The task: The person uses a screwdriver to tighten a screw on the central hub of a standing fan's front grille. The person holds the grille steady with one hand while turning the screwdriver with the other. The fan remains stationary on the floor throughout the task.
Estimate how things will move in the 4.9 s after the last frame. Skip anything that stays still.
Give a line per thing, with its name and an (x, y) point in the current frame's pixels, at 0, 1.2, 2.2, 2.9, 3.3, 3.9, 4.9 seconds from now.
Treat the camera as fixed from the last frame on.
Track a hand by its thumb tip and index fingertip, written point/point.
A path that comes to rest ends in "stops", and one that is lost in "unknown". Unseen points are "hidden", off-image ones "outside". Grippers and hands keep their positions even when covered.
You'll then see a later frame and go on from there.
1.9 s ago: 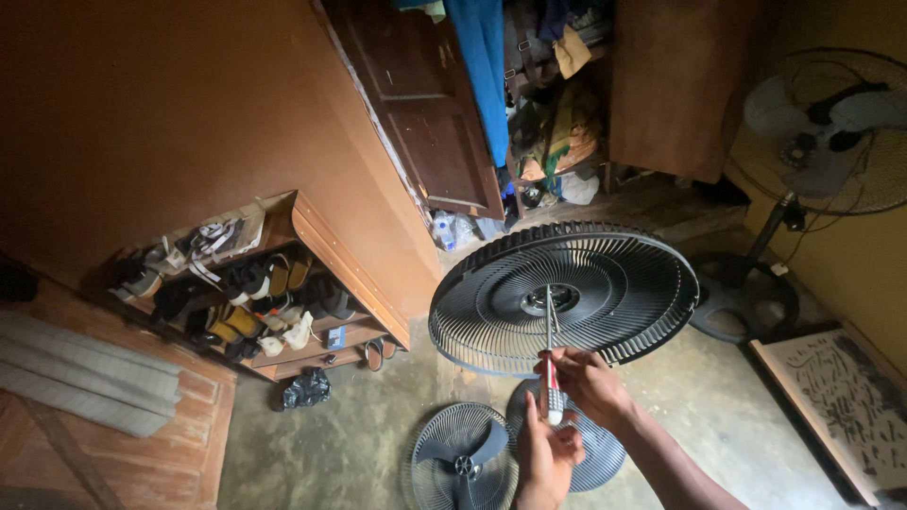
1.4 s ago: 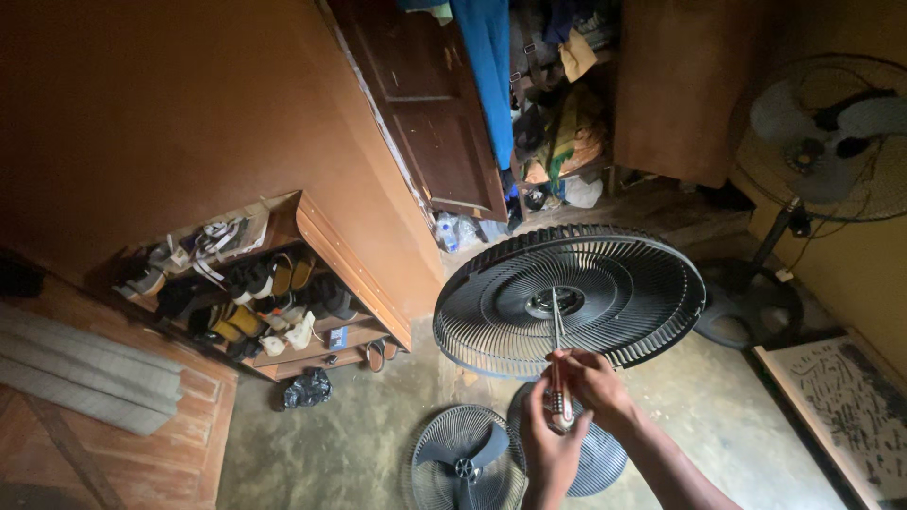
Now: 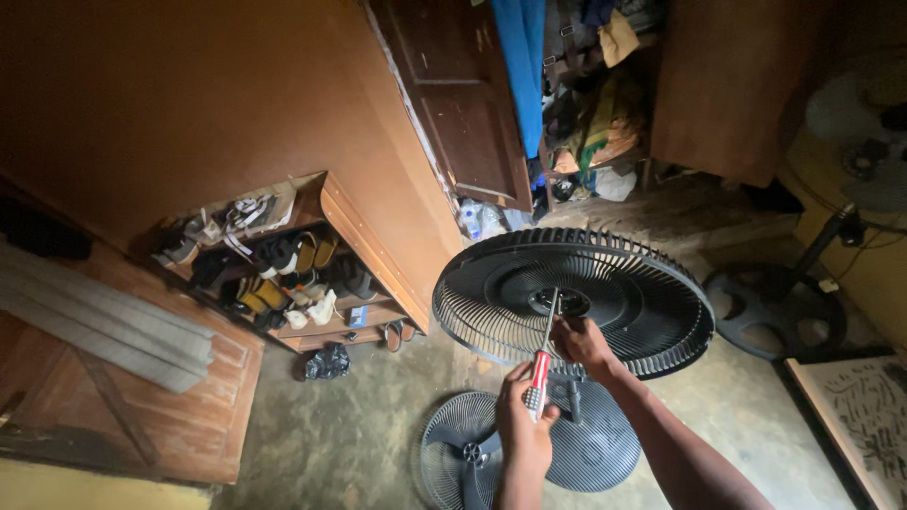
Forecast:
left hand: (528, 378)/(537, 366) (538, 374)/(532, 350) (544, 381)/(552, 378) (540, 382)/(551, 372) (555, 388)/(538, 353) (556, 384)/(549, 356) (540, 373)/(538, 359)
right hand: (557, 316)/(557, 340) (559, 310)/(555, 336) (563, 344)/(549, 351) (566, 337)/(553, 351) (564, 327)/(562, 336) (556, 336)/(557, 339) (552, 326)/(552, 343)

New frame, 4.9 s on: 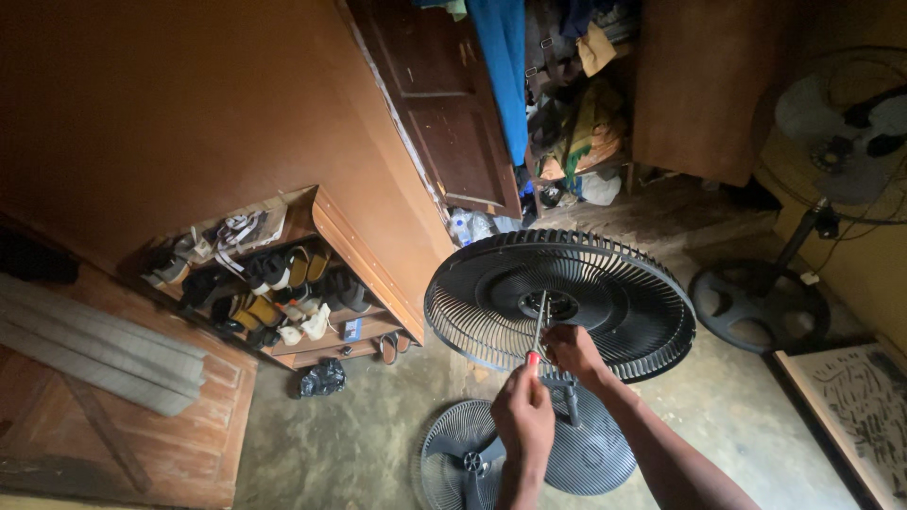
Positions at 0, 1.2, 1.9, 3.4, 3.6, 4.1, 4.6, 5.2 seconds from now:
red and white handled screwdriver: (534, 356) (540, 379) (512, 369) (513, 365) (516, 369) (512, 366) stops
left hand: (534, 378)/(531, 364) (535, 399)/(543, 390) (514, 388)/(517, 376) (498, 385)/(514, 374) (514, 387)/(509, 364) (499, 379)/(508, 371) (516, 391)/(485, 351) (519, 401)/(498, 383)
right hand: (544, 331)/(545, 348) (551, 329)/(550, 345) (555, 326)/(552, 345) (553, 325)/(547, 344) (551, 328)/(547, 345) (548, 328)/(537, 349) (506, 365)/(498, 378) (501, 395)/(507, 357)

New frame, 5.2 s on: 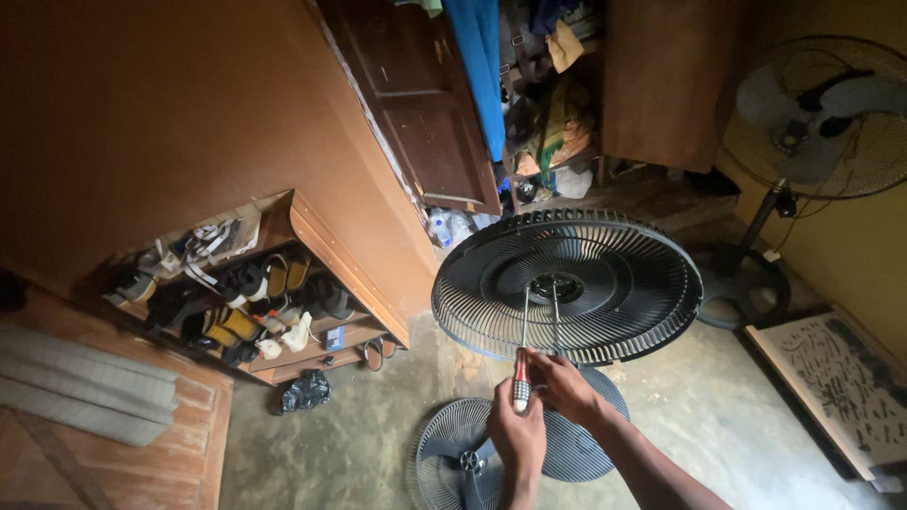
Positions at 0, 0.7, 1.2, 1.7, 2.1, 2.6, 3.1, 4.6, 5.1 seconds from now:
red and white handled screwdriver: (522, 353) (520, 350) (524, 350) (526, 354) (520, 356) (525, 366) (539, 388) (551, 369) (549, 369)
left hand: (535, 393)/(511, 377) (531, 391)/(512, 378) (520, 384)/(527, 387) (509, 389)/(531, 397) (530, 398)/(519, 393) (527, 390)/(529, 389) (542, 412)/(542, 412) (540, 403)/(551, 400) (553, 401)/(546, 396)
right hand: (523, 386)/(521, 348) (535, 352)/(521, 365) (533, 354)/(520, 367) (531, 353)/(516, 366) (518, 355)/(519, 379) (555, 328)/(544, 340) (556, 327)/(549, 344) (551, 368)/(550, 381) (556, 376)/(548, 378)

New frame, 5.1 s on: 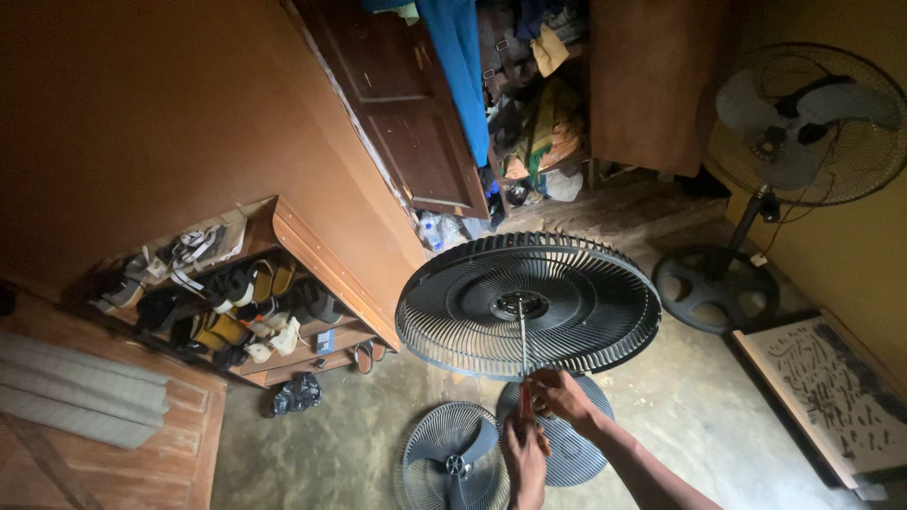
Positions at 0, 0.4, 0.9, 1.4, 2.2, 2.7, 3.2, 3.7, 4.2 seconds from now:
left hand: (530, 410)/(524, 404) (527, 414)/(518, 410) (521, 414)/(534, 407) (519, 415)/(534, 407) (529, 412)/(537, 413) (524, 412)/(539, 422) (526, 417)/(533, 423) (554, 428)/(528, 414) (529, 415)/(541, 431)

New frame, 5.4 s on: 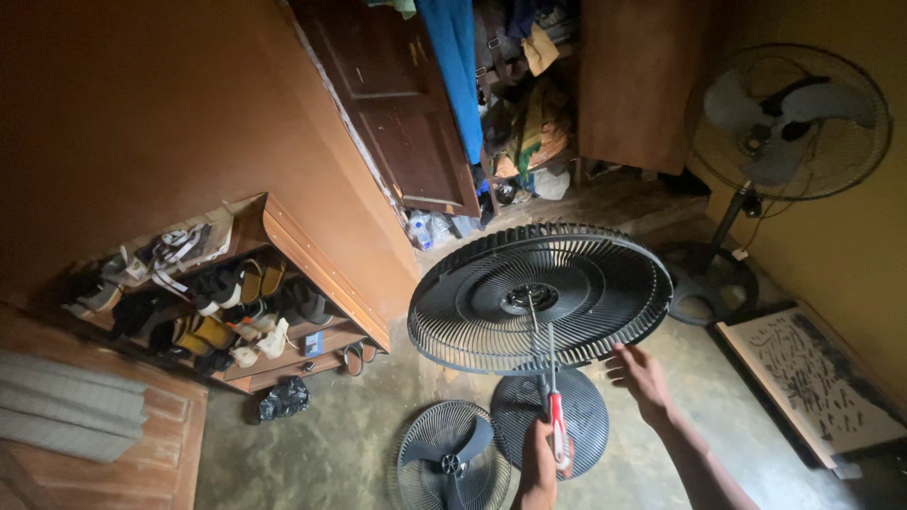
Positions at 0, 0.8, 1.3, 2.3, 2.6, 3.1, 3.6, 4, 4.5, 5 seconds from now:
red and white handled screwdriver: (554, 397) (558, 368) (559, 367) (558, 369) (557, 369) (559, 368) (562, 364) (573, 357) stops
left hand: (548, 423)/(565, 426) (549, 387)/(564, 386) (562, 396)/(556, 368) (552, 391)/(564, 397) (551, 390)/(563, 397) (564, 398)/(553, 379) (561, 384)/(566, 381) (595, 374)/(588, 379) (579, 372)/(566, 373) (585, 378)/(581, 377)
right hand: (619, 347)/(610, 355) (563, 364)/(557, 379) (565, 366)/(558, 379) (562, 367)/(559, 383) (561, 366)/(560, 385) (564, 366)/(559, 382) (569, 363)/(561, 377) (599, 360)/(598, 359) (586, 414)/(600, 389) (613, 407)/(592, 404)

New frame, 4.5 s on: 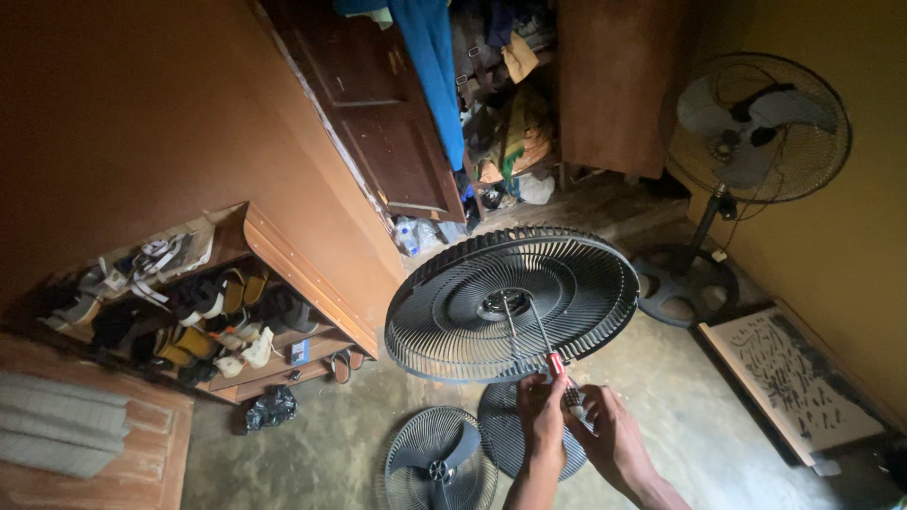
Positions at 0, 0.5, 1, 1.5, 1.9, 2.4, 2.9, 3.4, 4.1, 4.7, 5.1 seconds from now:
left hand: (560, 375)/(548, 376) (566, 381)/(563, 381) (565, 381)/(574, 385) (563, 381)/(574, 392) (562, 376)/(566, 387) (568, 382)/(568, 385) (558, 375)/(574, 384) (572, 378)/(566, 393) (569, 383)/(570, 384) stops
right hand: (567, 417)/(581, 392) (593, 409)/(573, 407) (595, 406)/(569, 408) (592, 407)/(566, 409) (584, 407)/(570, 411) (570, 413)/(567, 408) (585, 395)/(559, 409) (571, 409)/(563, 412) (580, 408)/(579, 404) (598, 398)/(576, 405) (578, 408)/(575, 406)

